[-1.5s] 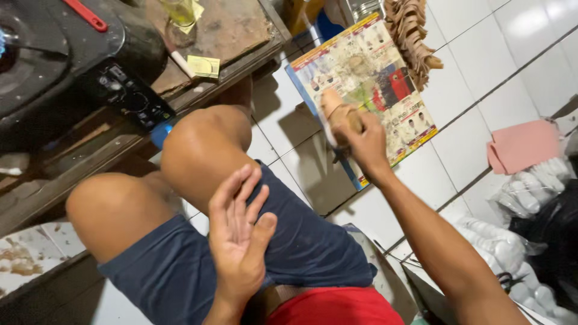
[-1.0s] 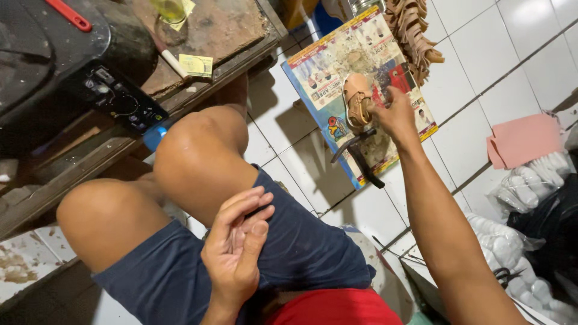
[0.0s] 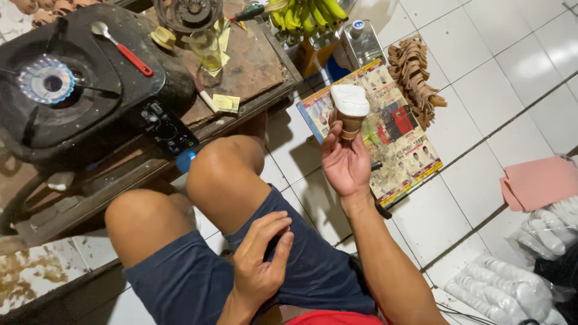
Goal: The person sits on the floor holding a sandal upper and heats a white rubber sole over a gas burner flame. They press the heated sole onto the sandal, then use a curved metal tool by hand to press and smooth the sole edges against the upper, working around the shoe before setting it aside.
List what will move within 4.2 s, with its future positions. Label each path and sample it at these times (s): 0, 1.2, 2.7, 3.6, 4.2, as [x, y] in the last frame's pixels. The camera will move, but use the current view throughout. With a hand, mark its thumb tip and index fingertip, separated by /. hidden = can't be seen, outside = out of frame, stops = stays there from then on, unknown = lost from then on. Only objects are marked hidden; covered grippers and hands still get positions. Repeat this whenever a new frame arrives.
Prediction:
tan sandal with white sole: [350, 108] [171, 247] outside hidden hidden
tan sandal upper on a shoe last: hidden hidden hidden [194, 233] [231, 176]
left hand: [288, 234]/[285, 221] [216, 315]/[103, 264] unknown
right hand: [359, 125]/[340, 111] [225, 274]/[213, 239] unknown

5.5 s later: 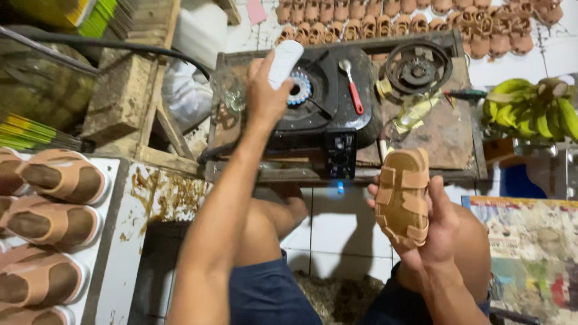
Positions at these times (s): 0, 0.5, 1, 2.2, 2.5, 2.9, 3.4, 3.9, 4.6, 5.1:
tan sandal upper on a shoe last: [403, 198] [393, 200] [375, 199] [309, 87] [275, 58] [261, 53] [292, 76] [283, 70] [383, 269] [390, 313]
white rubber sole: [284, 64] [266, 67] [280, 78] [249, 80] [250, 150] [236, 152] [232, 156] [237, 152] [312, 246] [337, 280]
left hand: [290, 82]/[270, 53] [275, 74]/[244, 54] [284, 92]/[263, 64] [251, 108]/[246, 84] [250, 156]/[260, 139] [224, 148]/[241, 129] [209, 148]/[234, 128] [213, 144]/[233, 123] [275, 225]/[306, 193] [363, 300]/[333, 230]
right hand: [441, 180]/[393, 168] [424, 181]/[382, 172] [402, 177]/[366, 175] [308, 77]/[311, 75] [271, 66]/[282, 53] [258, 61]/[267, 47] [284, 81]/[292, 67] [270, 65]/[285, 62] [407, 254]/[366, 232] [416, 305]/[371, 271]

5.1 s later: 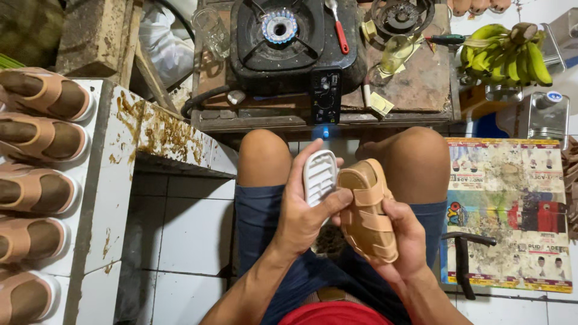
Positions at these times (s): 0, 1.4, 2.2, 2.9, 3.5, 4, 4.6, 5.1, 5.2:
tan sandal upper on a shoe last: [368, 210] [338, 209] [335, 233] [333, 240] [336, 241] [339, 242] [347, 259] [384, 272] [385, 294]
white rubber sole: [321, 184] [318, 180] [317, 201] [318, 207] [318, 210] [318, 215] [330, 232] [366, 244] [365, 269]
left hand: [344, 195]/[317, 144] [302, 196]/[318, 168] [295, 217]/[317, 188] [294, 225]/[317, 195] [295, 226]/[318, 200] [296, 231]/[318, 205] [305, 221]/[330, 209] [338, 291]/[359, 240] [343, 296]/[364, 252]
right hand: [390, 198]/[351, 179] [322, 235]/[356, 189] [314, 252]/[349, 209] [312, 260]/[352, 216] [314, 261]/[355, 217] [322, 261]/[357, 218] [345, 270]/[351, 241] [411, 268]/[411, 229] [400, 287]/[400, 250]

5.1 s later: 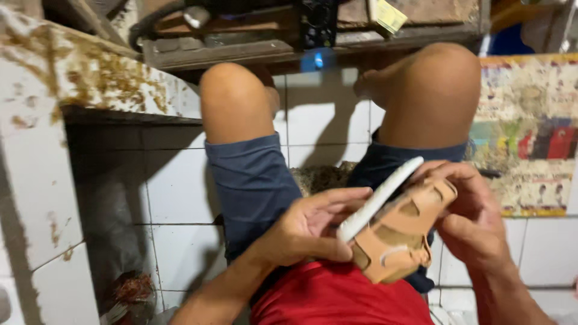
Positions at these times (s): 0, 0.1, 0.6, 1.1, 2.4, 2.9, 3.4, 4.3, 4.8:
tan sandal upper on a shoe last: [402, 231] [401, 254] [360, 242] [358, 243] [325, 193] [365, 57] [359, 76] [340, 188] [345, 203]
white rubber sole: [379, 200] [377, 227] [357, 207] [355, 211] [346, 175] [363, 97] [354, 98] [361, 162] [366, 182]
left hand: [349, 259]/[370, 194] [354, 262]/[376, 207] [330, 215]/[351, 206] [329, 219]/[349, 212] [322, 180]/[318, 138] [371, 122]/[352, 37] [368, 104]/[358, 56] [329, 181]/[339, 134] [355, 214]/[352, 165]
right hand: [436, 226]/[435, 178] [419, 244]/[418, 201] [366, 246]/[383, 210] [364, 246]/[380, 212] [372, 204]/[369, 152] [357, 157]/[392, 115] [373, 107]/[394, 79] [377, 199]/[387, 155] [385, 191]/[379, 166]

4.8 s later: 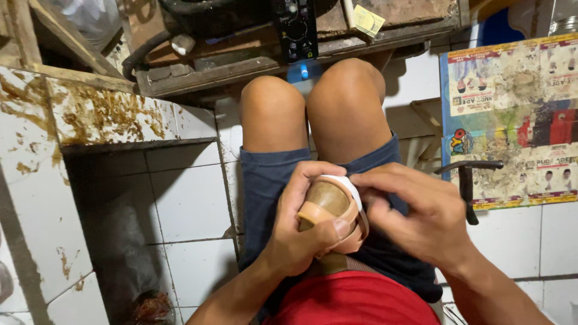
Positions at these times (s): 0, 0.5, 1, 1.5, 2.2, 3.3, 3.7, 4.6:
tan sandal upper on a shoe last: [331, 215] [354, 206] [348, 196] [324, 182] [320, 177] [358, 239] [344, 200] [330, 199]
white rubber sole: [350, 192] [366, 180] [362, 176] [345, 168] [343, 167] [376, 202] [355, 185] [354, 185]
dark curved metal cobbler's hammer: [466, 181] [466, 181] [465, 183] [440, 170] [432, 181] [460, 206] [439, 167] [435, 160]
left hand: [340, 226]/[336, 176] [380, 240]/[355, 153] [368, 235]/[360, 162] [316, 172]/[327, 139] [316, 167]/[329, 137] [331, 193]/[361, 189] [362, 224]/[349, 185] [345, 189]/[343, 176]
right hand: [371, 198]/[361, 175] [403, 192]/[399, 162] [454, 174]/[464, 155] [420, 157]/[389, 151] [382, 194]/[366, 176] [446, 195]/[402, 184] [412, 183]/[383, 179] [388, 180]/[370, 167]

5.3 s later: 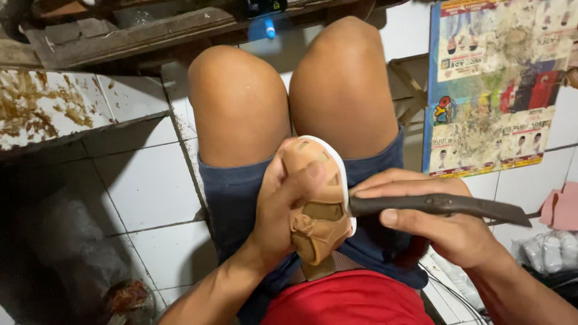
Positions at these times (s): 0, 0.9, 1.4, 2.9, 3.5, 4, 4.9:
tan sandal upper on a shoe last: [315, 199] [310, 184] [310, 189] [330, 184] [350, 196] [358, 204] [295, 130]
white rubber sole: [344, 181] [335, 166] [338, 167] [339, 160] [355, 175] [369, 186] [332, 109]
dark curved metal cobbler's hammer: [438, 207] [427, 210] [429, 194] [454, 150] [463, 134] [444, 95] [435, 218]
left hand: [313, 167]/[318, 154] [316, 167]/[313, 147] [313, 161]/[317, 145] [358, 201]/[336, 170] [366, 213]/[349, 173] [371, 226]/[354, 193] [301, 119]/[243, 81]
right hand: [387, 219]/[364, 202] [367, 214]/[352, 194] [374, 192]/[360, 171] [408, 184]/[374, 164] [402, 178]/[372, 165] [392, 178]/[374, 173] [400, 196]/[379, 163]

